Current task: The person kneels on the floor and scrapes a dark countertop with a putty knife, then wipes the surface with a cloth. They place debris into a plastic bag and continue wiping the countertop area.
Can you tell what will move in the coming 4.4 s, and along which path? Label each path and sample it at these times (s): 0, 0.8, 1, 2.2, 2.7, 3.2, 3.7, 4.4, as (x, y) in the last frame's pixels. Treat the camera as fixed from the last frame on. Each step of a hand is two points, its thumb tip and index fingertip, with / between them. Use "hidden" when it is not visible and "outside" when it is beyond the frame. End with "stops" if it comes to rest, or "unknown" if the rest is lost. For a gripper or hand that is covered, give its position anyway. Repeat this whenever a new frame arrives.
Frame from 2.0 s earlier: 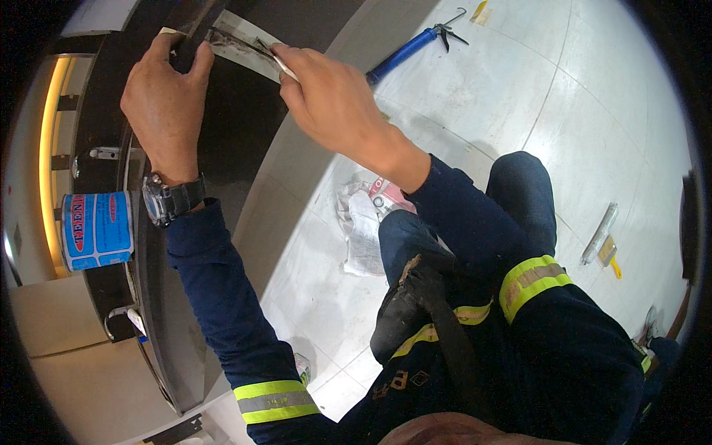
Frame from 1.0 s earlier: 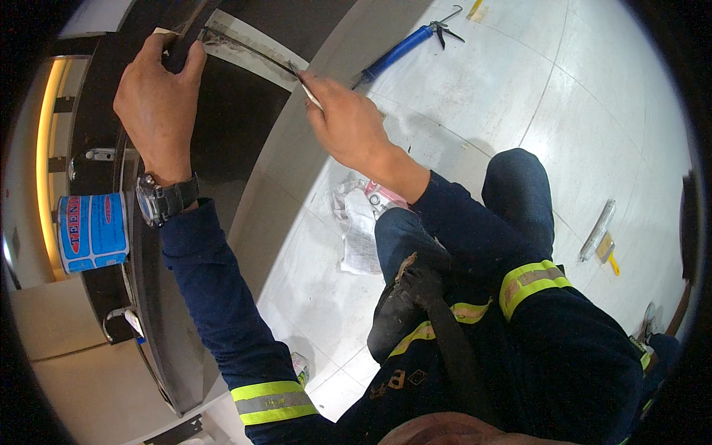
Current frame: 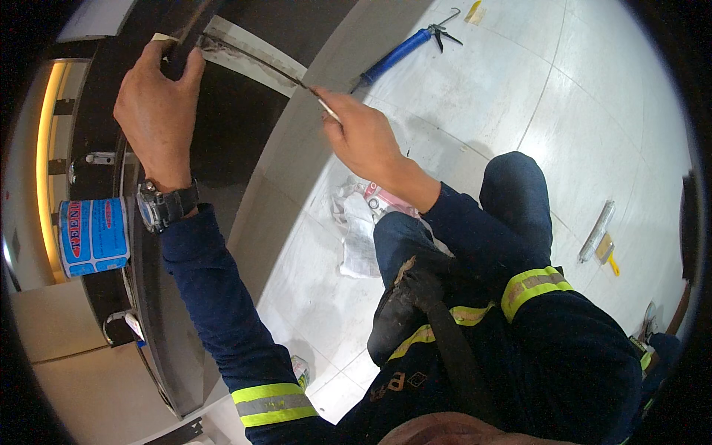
narrow putty knife with white handle: (322, 102) (327, 7) (294, 55) outside hidden hidden hidden hidden
wide putty knife with stained handle: hidden outside outside outside outside hidden outside (284, 102)
left hand: (194, 51)/(169, 45) (253, 82)/(229, 52) (314, 102)/(307, 80) outside outside unknown
right hand: (328, 117)/(319, 89) (352, 18)/(346, 23) (327, 52)/(320, 58) outside unknown

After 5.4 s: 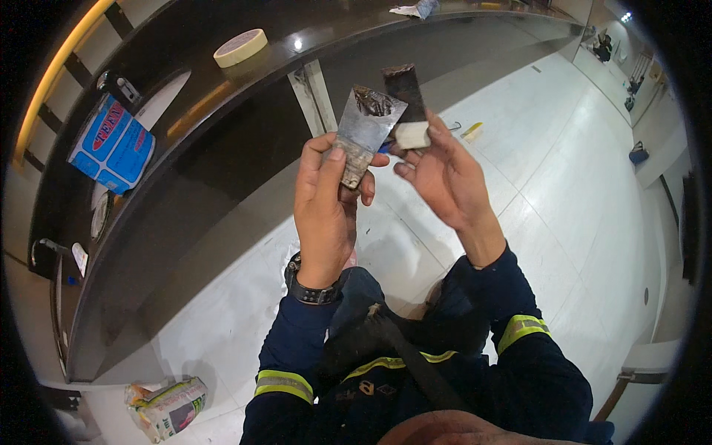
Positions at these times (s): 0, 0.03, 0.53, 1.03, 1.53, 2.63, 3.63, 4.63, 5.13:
narrow putty knife with white handle: (406, 106) (402, 110) (405, 133) (428, 128) (410, 147) (434, 93) (481, 88) (447, 143) (426, 158)
wide putty knife with stained handle: (364, 133) (364, 134) (361, 143) (326, 144) (351, 161) (405, 89) (463, 87) (440, 162) (429, 179)
blue and white cloth: (417, 9) (417, 9) (417, 9) (417, 9) (417, 9) (417, 9) outside (386, 145) (386, 150)
left hand: (336, 147)/(348, 138) (336, 147)/(348, 137) (327, 156)/(345, 140) (316, 167)/(311, 148) (347, 190)/(336, 166) (394, 103)/(404, 98) outside (381, 158)/(390, 154) (380, 163)/(390, 158)
right hand: (439, 122)/(409, 109) (433, 133)/(404, 113) (428, 153)/(400, 125) (454, 131)/(437, 129) (433, 145)/(422, 148) (446, 113)/(437, 105) (484, 100)/(479, 95) (466, 147)/(457, 145) (443, 155)/(435, 154)

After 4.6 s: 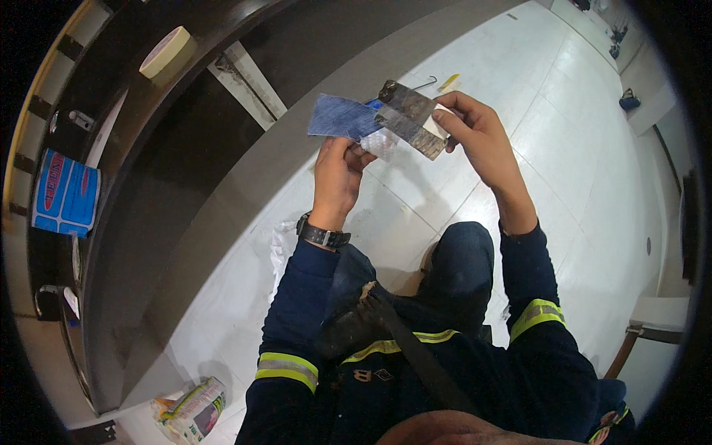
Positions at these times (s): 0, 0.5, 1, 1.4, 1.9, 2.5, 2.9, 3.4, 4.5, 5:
narrow putty knife with white handle: (415, 109) (393, 130) (395, 125) (395, 33) (347, 23) (327, 117) (311, 157) (300, 170) (295, 177) (301, 167)
wide putty knife with stained handle: (409, 132) (399, 153) (391, 148) (372, 35) (313, 21) (300, 125) (303, 181) (307, 190) (297, 194) (303, 187)
blue and white cloth: (348, 119) (344, 127) (361, 113) (378, 7) outside (286, 114) (271, 172) (266, 182) (258, 185) (261, 179)
left hand: (344, 136)/(353, 129) (340, 143)/(351, 135) (363, 165)/(364, 114) (354, 175)/(282, 91) (222, 74)/(217, 35) (196, 140)/(268, 109) (223, 161)/(270, 153) (277, 176)/(278, 177) (261, 177)/(269, 177) (266, 173)/(275, 176)
right hand: (438, 112)/(428, 109) (411, 125)/(403, 123) (405, 123)/(396, 120) (413, 30)/(405, 19) (361, 20)/(353, 1) (337, 112)/(329, 90) (319, 154)/(308, 139) (310, 162)/(307, 150) (306, 164)/(311, 161) (314, 150)/(318, 146)

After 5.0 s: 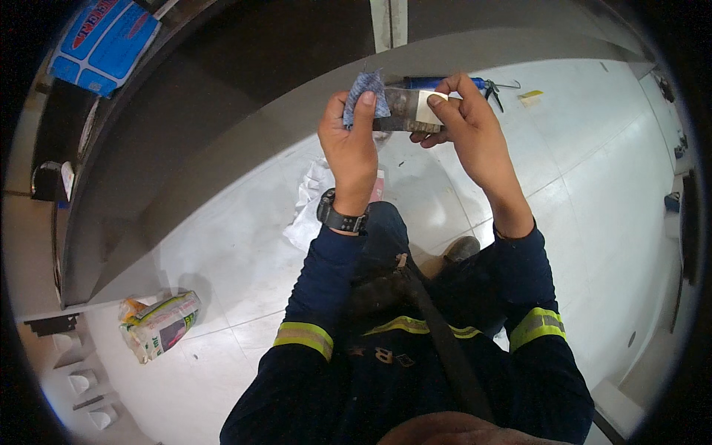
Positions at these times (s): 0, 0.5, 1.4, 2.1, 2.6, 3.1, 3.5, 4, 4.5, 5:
wide putty knife with stained handle: (403, 126) (401, 119) (392, 119) (475, 92) (479, 118) (461, 111) (462, 118) (432, 134) (419, 148) (400, 171)
blue and white cloth: (366, 98) (365, 94) (359, 102) (285, 204) hidden hidden hidden hidden hidden hidden
white plastic sack with red print: (311, 200) (311, 200) (311, 200) (311, 200) (341, 204) (359, 183) (386, 170) (388, 174) (387, 152) (378, 165)
left hand: (369, 95)/(372, 102) (363, 88)/(364, 91) (361, 99)/(362, 105) (274, 203)/(277, 206) (319, 199)/(301, 191) (327, 190)/(308, 180) (347, 167)/(336, 147) (354, 171)/(347, 158) (341, 147)/(337, 140) (330, 170)/(326, 163)
right hand: (434, 95)/(435, 93) (443, 90)/(442, 90) (417, 115)/(415, 120) (497, 97)/(488, 99) (504, 118)/(497, 123) (490, 111)/(483, 117) (485, 116)/(479, 120) (439, 139)/(438, 140) (429, 155)/(426, 156) (414, 173)/(412, 175)

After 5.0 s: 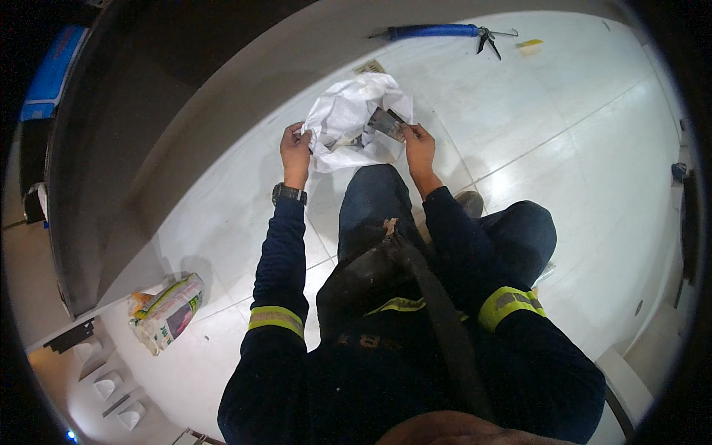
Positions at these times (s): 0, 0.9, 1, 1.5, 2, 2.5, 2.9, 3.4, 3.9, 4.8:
wide putty knife with stained handle: (389, 125) (402, 142) (402, 142) (382, 141) (379, 137) (363, 134) (355, 131) (359, 132) (352, 134) (358, 138)
white plastic sack with red print: (356, 120) (353, 119) (349, 115) (342, 117) stops
left hand: (310, 131)/(306, 124) (333, 110)/(325, 97) (327, 118)/(323, 104) (332, 132)/(319, 125) (328, 130)/(324, 123) (321, 133)/(322, 128) (315, 127)/(325, 123) (340, 131)/(342, 133) (330, 133)/(328, 129) (347, 129)/(341, 122)
right hand: (405, 125)/(403, 128) (412, 141)/(415, 145) (413, 140)/(416, 145) (395, 137)/(398, 140) (388, 134)/(391, 138) (375, 130)/(379, 134) (371, 131)/(371, 137) (368, 134)/(370, 137) (365, 133)/(370, 136) (361, 136)/(367, 140)

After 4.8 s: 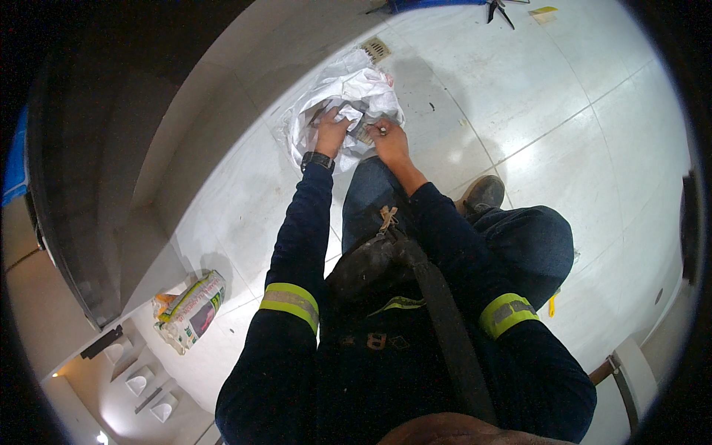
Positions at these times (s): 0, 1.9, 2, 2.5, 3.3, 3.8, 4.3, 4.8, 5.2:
narrow putty knife with white handle: hidden hidden hidden (358, 105) (362, 112) (451, 23) outside outside hidden
wide putty knife with stained handle: (365, 128) (374, 109) (394, 101) (371, 127) (364, 140) (465, 72) hidden hidden hidden
white plastic sack with red print: (346, 108) (339, 122) (343, 121) (333, 115) (336, 110) (343, 112) (352, 112) stops
left hand: (352, 118)/(345, 112) (316, 122)/(321, 117) (309, 125)/(315, 120) (322, 113)/(322, 114) (339, 107)/(344, 105) (331, 114)/(327, 118) (349, 119)/(335, 109) (347, 118)/(339, 109) (299, 11)/outside
right hand: (368, 126)/(374, 128) (403, 97)/(401, 101) (413, 95)/(409, 99) (384, 103)/(379, 109) (372, 114)/(373, 118) (485, 34)/(472, 39) unknown

